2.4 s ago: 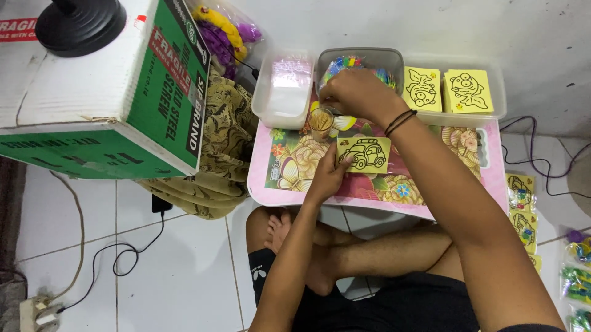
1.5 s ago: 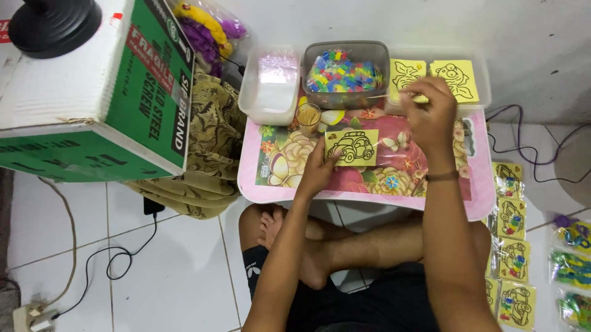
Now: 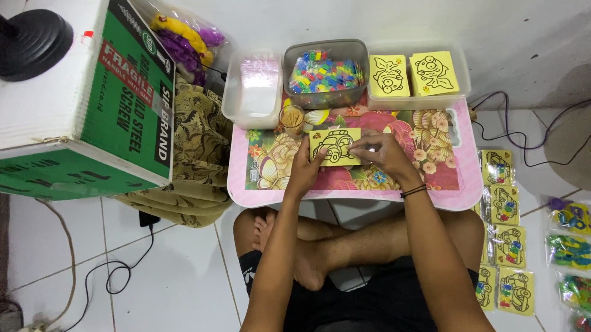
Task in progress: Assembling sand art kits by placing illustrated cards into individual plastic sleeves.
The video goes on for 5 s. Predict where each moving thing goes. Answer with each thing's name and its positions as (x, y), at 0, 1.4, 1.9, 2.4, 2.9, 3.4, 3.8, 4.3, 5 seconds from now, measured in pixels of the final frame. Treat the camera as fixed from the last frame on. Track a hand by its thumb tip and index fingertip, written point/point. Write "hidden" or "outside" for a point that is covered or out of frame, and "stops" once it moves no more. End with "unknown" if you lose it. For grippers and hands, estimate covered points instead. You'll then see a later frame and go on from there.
strip of colored sand packets: hidden hidden hidden hidden hidden (342, 80) (354, 72) (360, 52) (392, 144)
right hand: (351, 154)/(350, 146) (355, 162)/(352, 155) (371, 139)/(367, 138) (405, 124)/(405, 117) (341, 91)/(339, 89) (344, 84)/(345, 86) (354, 78)/(347, 68) (362, 61)/(363, 53) (400, 143)/(408, 128)

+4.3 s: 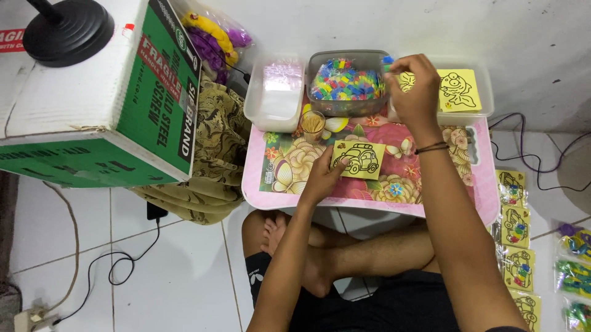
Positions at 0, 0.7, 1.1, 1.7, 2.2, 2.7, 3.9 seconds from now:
strip of colored sand packets: (388, 66) (409, 159) (392, 163) (375, 156) (366, 153) (354, 154) (351, 155)
right hand: (389, 76)/(391, 69) (418, 159)/(427, 145) (404, 160)/(408, 149) (384, 156)/(398, 144) (371, 152)/(390, 133) (363, 158)/(370, 145) (364, 156)/(372, 152)

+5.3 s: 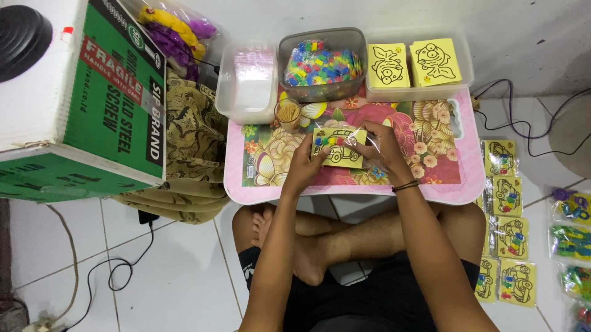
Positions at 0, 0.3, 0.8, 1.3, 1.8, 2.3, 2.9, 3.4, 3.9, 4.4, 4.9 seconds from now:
yellow car card in clear sleeve: (338, 148) (337, 147) (337, 146) (329, 137) (352, 132) (347, 157) (347, 154) (349, 148) (346, 149) (341, 143) (350, 137)
strip of colored sand packets: (330, 141) (329, 141) (328, 141) (320, 134) (348, 141) (350, 166) (350, 163) (353, 157) (350, 158) (345, 152) (355, 146)
left hand: (328, 151)/(326, 134) (327, 149)/(326, 134) (327, 148)/(325, 133) (318, 141)/(314, 130) (326, 144)/(334, 145) (327, 149)/(317, 122) (327, 148)/(325, 129) (326, 144)/(321, 126) (325, 148)/(328, 142) (324, 149)/(324, 135) (322, 147)/(322, 133)
right hand: (348, 144)/(354, 138) (348, 143)/(356, 141) (348, 139)/(355, 140) (349, 147)/(370, 101) (378, 120)/(414, 95) (364, 131)/(377, 104) (356, 136)/(359, 127) (359, 130)/(362, 128) (357, 128)/(363, 126) (356, 138)/(354, 130) (365, 128)/(359, 121)

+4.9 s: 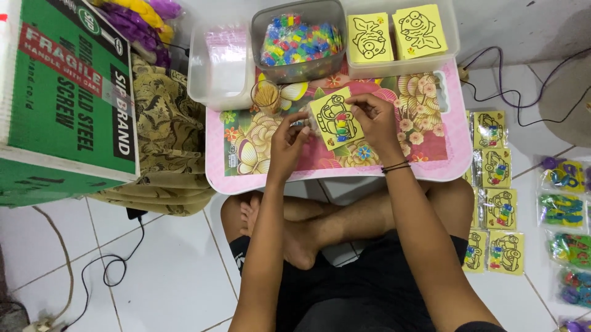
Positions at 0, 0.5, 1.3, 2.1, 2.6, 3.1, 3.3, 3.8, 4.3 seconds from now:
yellow car card in clear sleeve: (336, 119) (356, 109) (419, 126) (519, 126) (496, 128) (498, 127) (511, 121) (491, 128) (491, 128)
strip of colored sand packets: (343, 127) (359, 117) (417, 134) (516, 135) (495, 136) hidden hidden hidden (483, 141)
left hand: (308, 131)/(308, 116) (308, 129)/(313, 122) (321, 132)/(328, 128) (325, 135)/(331, 131) (325, 132)/(328, 128) (328, 131)/(331, 126) (327, 132)/(330, 126) (318, 136)/(322, 133) (307, 142)/(308, 140)
right hand: (352, 108)/(345, 101) (371, 102)/(369, 92) (436, 121)/(434, 110) (533, 133)/(540, 114) (503, 131)/(508, 118) (506, 129)/(513, 114) (521, 116)/(532, 93) (431, 40)/(434, 7) (230, 81)/(225, 86)

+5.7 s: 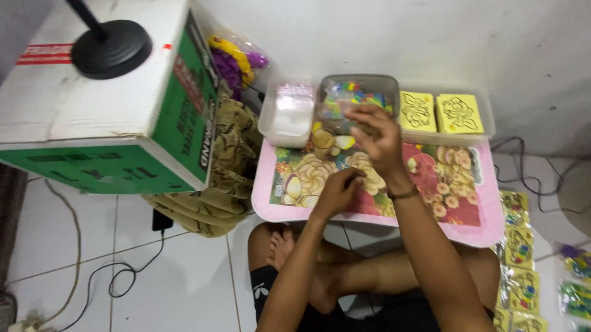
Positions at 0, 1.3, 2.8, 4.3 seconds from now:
empty clear plastic sleeve: (340, 115) (375, 173) (382, 170) (382, 175)
left hand: (359, 181)/(364, 178) (362, 182)/(361, 187) (379, 165)/(377, 166) (376, 180)/(371, 186)
right hand: (351, 130)/(346, 116) (404, 163)/(390, 162) (390, 165)/(390, 161) (394, 165)/(388, 160)

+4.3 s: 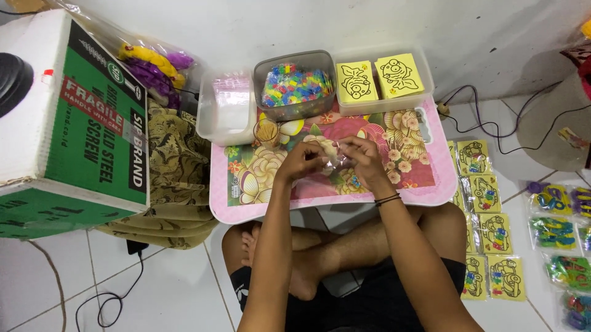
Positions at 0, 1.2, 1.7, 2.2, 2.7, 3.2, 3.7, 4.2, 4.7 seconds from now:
empty clear plastic sleeve: (333, 157) (339, 133) (340, 132) (339, 134) (339, 134) (335, 146) (331, 153) (319, 165) (319, 162)
yellow fish card with white back: (356, 82) (356, 82) (356, 82) (355, 81) (374, 55) (377, 104) (359, 120) (353, 133) (349, 140)
left hand: (328, 164)/(325, 170) (324, 148)/(320, 150) (324, 147)/(321, 151) (324, 146)/(321, 151) (323, 148)/(321, 151) (325, 153)/(323, 154) (323, 151)/(324, 158) (323, 154)/(325, 155) (323, 156)/(323, 161)
right hand: (343, 145)/(337, 140) (365, 134)/(359, 118) (363, 83)/(357, 76) (367, 100)/(359, 86) (401, 56)/(393, 48) (398, 103)/(390, 104) (383, 111)/(376, 113) (374, 118)/(369, 121) (358, 134)/(362, 138)

